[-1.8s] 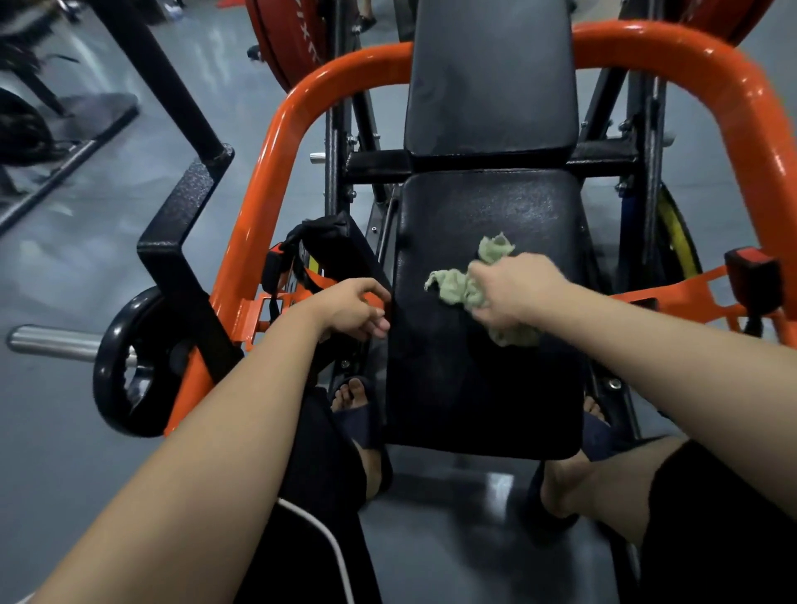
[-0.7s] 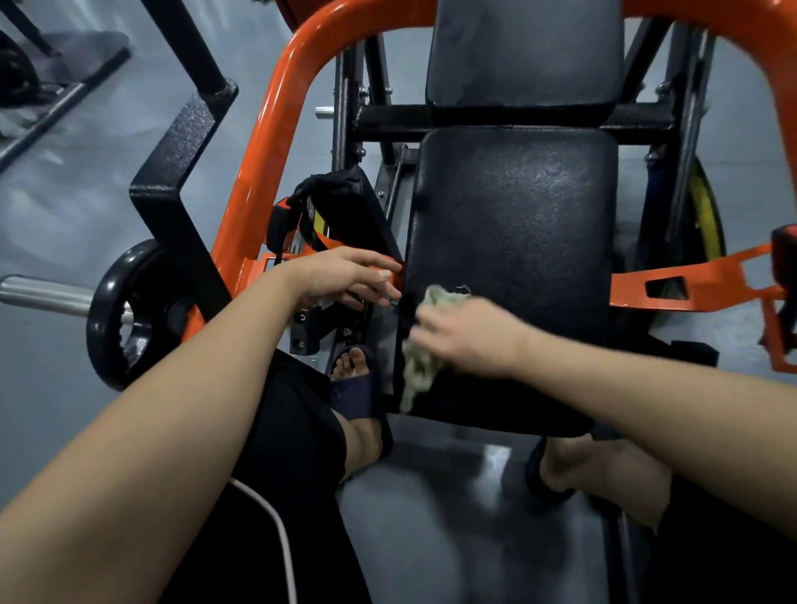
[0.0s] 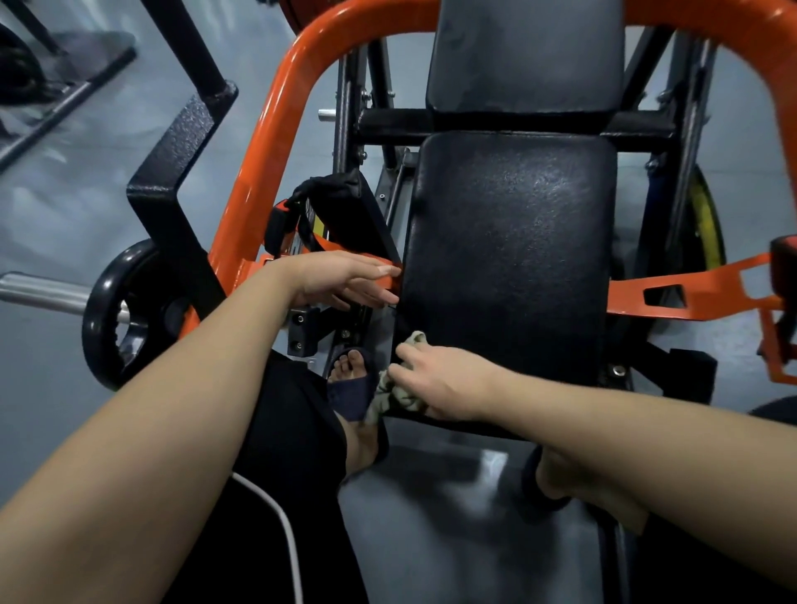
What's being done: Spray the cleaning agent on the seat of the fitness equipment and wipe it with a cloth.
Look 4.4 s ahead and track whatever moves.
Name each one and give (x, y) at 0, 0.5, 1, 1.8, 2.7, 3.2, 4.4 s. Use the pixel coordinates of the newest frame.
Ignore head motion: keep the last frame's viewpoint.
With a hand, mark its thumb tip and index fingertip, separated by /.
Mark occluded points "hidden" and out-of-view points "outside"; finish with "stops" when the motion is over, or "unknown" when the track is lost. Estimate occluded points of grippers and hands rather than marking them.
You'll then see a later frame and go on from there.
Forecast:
light green cloth: (398, 384) (461, 210) (394, 345) (402, 270) (428, 311) (505, 222) (386, 293)
left hand: (388, 270)/(400, 273) (375, 219)/(399, 257) (333, 264)/(358, 272) (316, 281)/(343, 289) (353, 291)/(389, 277) (375, 283)/(401, 276) (342, 311)/(374, 314)
right hand: (428, 397)/(402, 366) (481, 214)/(481, 177) (413, 362)/(385, 342) (408, 302)/(410, 261) (448, 346)/(438, 316) (517, 235)/(541, 204) (390, 315)/(396, 280)

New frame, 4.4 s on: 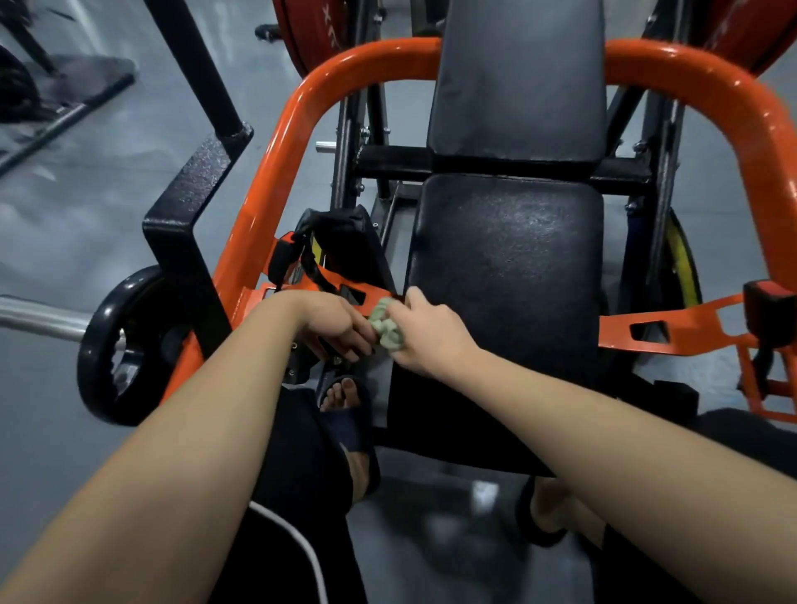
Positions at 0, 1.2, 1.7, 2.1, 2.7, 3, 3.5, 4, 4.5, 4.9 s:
light green cloth: (386, 324) (524, 304) (453, 171) (411, 207) (557, 295) (494, 305) (440, 268) (466, 216) (405, 350) (459, 256)
left hand: (344, 341)/(374, 344) (438, 268)/(436, 253) (447, 259)/(405, 205) (437, 258)/(379, 180) (431, 290)/(399, 231) (403, 312)/(402, 292) (377, 329)/(398, 297) (376, 330)/(401, 303) (374, 317)/(396, 313) (411, 290)/(403, 280)
right hand: (391, 345)/(396, 311) (542, 294)/(562, 272) (469, 166)/(489, 142) (424, 230)/(416, 192) (560, 289)/(574, 263) (489, 296)/(477, 260) (456, 328)/(436, 289) (473, 255)/(489, 210) (428, 383)/(406, 341) (473, 291)/(488, 259)

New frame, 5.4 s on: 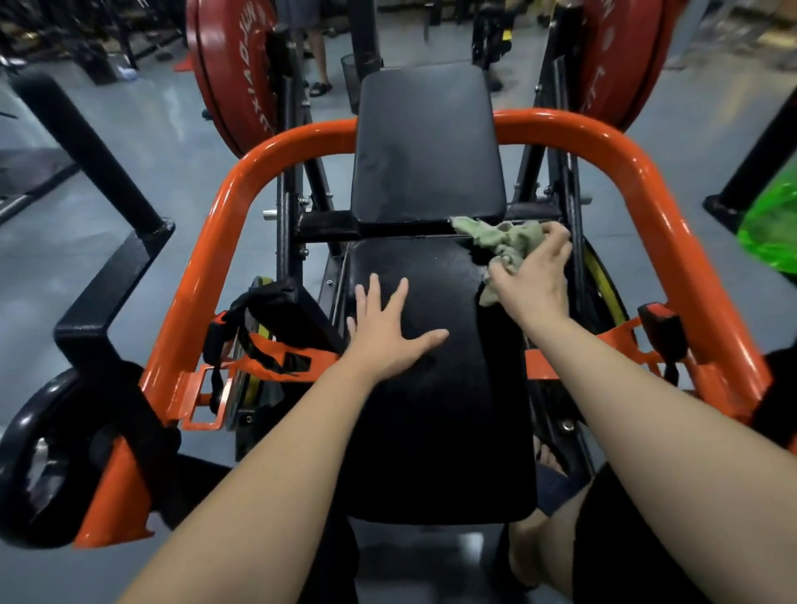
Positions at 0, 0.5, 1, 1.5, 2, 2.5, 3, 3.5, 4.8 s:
light green cloth: (504, 245) (518, 231) (531, 309) (533, 311) (532, 255) (544, 348) (530, 299) (537, 291) (529, 374)
left hand: (446, 333)/(402, 275) (480, 373)/(412, 278) (483, 371)/(413, 276) stops
right hand: (500, 262)/(539, 232) (518, 226)/(518, 230) (527, 283)/(529, 304) (519, 271)/(524, 294) (520, 245)/(523, 251) (525, 318)/(525, 335) (522, 281)/(522, 302) (516, 267)/(523, 283) (535, 342)/(540, 361)

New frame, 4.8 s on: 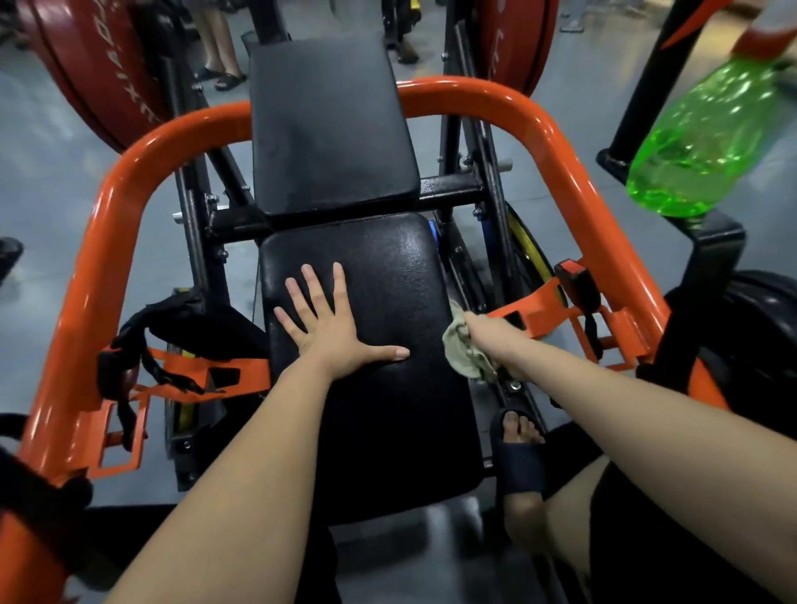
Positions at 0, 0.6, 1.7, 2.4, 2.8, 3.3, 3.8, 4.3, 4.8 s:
light green cloth: (463, 347) (451, 281) (469, 384) (456, 327) (468, 390) (484, 475) (480, 494) (335, 546) (460, 497)
left hand: (419, 358)/(336, 265) (418, 357)/(337, 265) (420, 359)/(339, 266) (420, 358)/(340, 267) (419, 361)/(339, 267) (415, 357)/(338, 273) (398, 455)/(335, 360) stops
right hand: (465, 314)/(471, 333) (450, 254)/(447, 269) (460, 365)/(470, 381) (465, 306)/(459, 323) unknown

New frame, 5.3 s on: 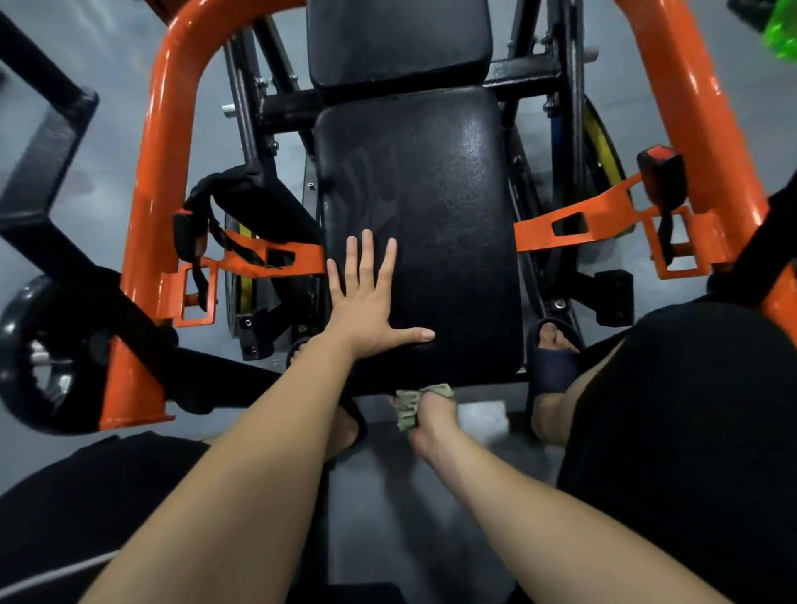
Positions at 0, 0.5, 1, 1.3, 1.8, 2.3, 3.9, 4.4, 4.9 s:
light green cloth: (417, 403) (353, 403) (516, 382) (489, 390) (502, 388) (510, 376) (426, 405) (392, 383) (350, 358)
left hand: (436, 335)/(389, 242) (436, 334)/(389, 241) (438, 337)/(390, 241) (437, 334)/(389, 239) (439, 335)/(390, 240) (438, 334)/(389, 240) (435, 335)/(387, 242) (434, 334)/(388, 242) (394, 291)/(384, 260)
right hand: (426, 397)/(412, 396) (358, 391)/(341, 390) (536, 382)/(537, 372) (518, 370)/(500, 367) (523, 379)/(517, 361) (522, 363)/(516, 348) (423, 404)/(422, 393) unknown

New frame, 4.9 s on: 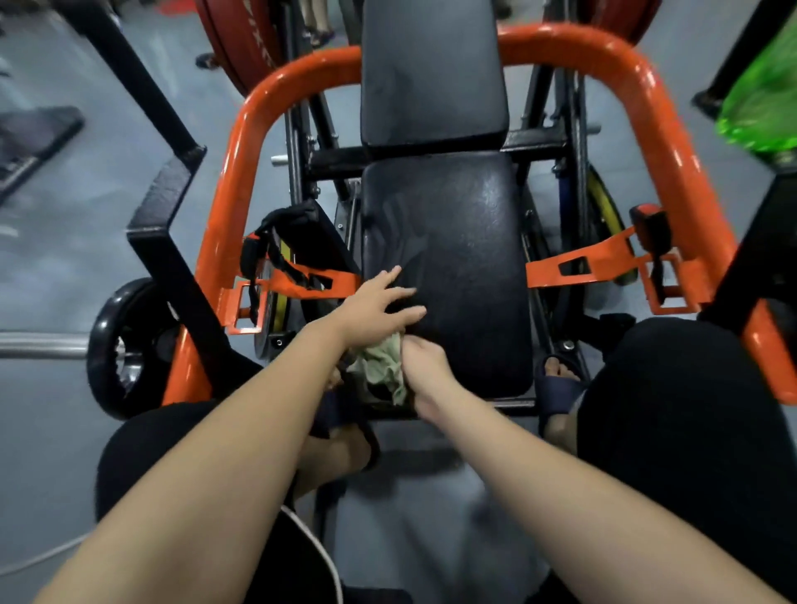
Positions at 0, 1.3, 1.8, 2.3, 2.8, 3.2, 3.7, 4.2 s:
light green cloth: (380, 367) (361, 183) (359, 246) (356, 230) (358, 218) (357, 218) (356, 297) (354, 360)
left hand: (423, 309)/(414, 286) (361, 168)/(365, 168) (359, 207)/(361, 219) (360, 175)/(369, 216) (350, 185)/(365, 200) (359, 186)/(364, 207) (359, 262)/(364, 275) (370, 309)/(371, 323)
right hand: (388, 340)/(375, 344) (383, 259)/(417, 202) stops

